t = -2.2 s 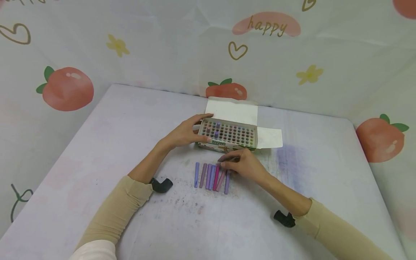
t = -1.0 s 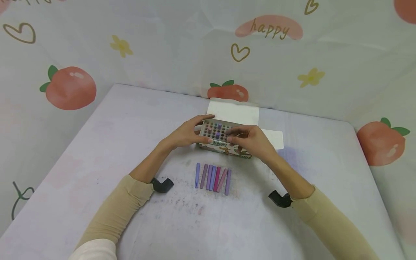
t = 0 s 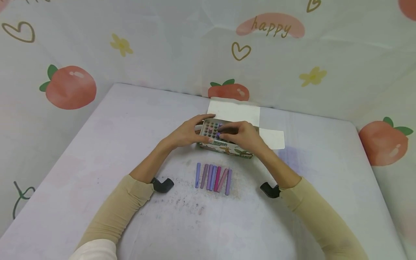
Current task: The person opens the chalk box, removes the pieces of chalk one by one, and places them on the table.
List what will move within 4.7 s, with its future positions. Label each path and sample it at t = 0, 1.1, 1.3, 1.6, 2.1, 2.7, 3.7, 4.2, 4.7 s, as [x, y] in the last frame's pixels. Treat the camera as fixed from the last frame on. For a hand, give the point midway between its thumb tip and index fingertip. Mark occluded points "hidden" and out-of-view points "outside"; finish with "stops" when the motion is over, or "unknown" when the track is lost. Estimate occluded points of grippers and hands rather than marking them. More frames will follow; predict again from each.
purple chalk stick: [219, 135] [220, 132] [221, 130] [224, 128] [226, 129] [226, 141] [226, 161] [223, 172] [220, 177]
right hand: [217, 134] [218, 133] [219, 130] [224, 123] [227, 123] [227, 132] [226, 154] [224, 162] [221, 167]

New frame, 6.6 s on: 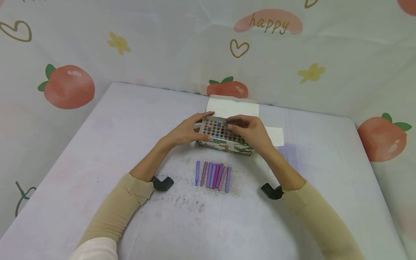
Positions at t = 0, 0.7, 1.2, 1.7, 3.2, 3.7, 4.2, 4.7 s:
lavender chalk stick: [219, 124] [219, 124] [220, 123] [220, 122] [230, 125] [235, 130] [239, 139] [238, 151]
right hand: [225, 124] [220, 122] [218, 124] [218, 123] [232, 115] [236, 120] [240, 128] [238, 142]

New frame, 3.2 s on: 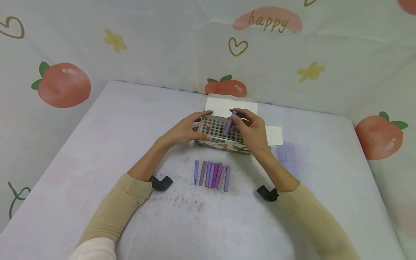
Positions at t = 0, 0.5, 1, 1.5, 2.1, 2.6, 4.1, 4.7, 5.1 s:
lavender chalk stick: [229, 123] [234, 129] [238, 138] [237, 150] [230, 165] [227, 168] [225, 179] stops
right hand: [231, 113] [235, 119] [239, 127] [237, 141] [230, 154] [227, 159] [225, 167] [231, 155] [231, 146]

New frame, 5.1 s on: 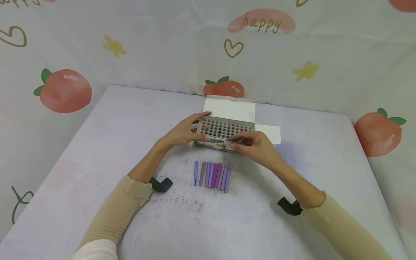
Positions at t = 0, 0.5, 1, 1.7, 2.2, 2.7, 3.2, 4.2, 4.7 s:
dusty pink chalk stick: [207, 127] [207, 127] [207, 127] [207, 127] [208, 127] [209, 123] [214, 122] [226, 136] [230, 148]
right hand: [229, 145] [223, 133] [213, 127] [206, 128] [204, 129] [207, 120] [213, 115] [226, 127] [230, 139]

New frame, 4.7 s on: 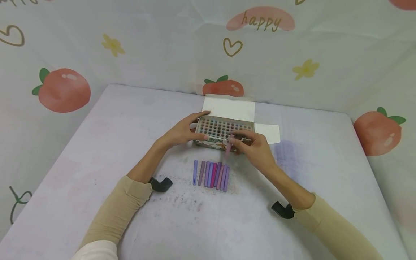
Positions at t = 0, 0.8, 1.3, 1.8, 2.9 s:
dusty pink chalk stick: [229, 147] [228, 165] [230, 171] [231, 176] [231, 180]
right hand: [229, 138] [228, 156] [229, 162] [230, 167] [231, 167]

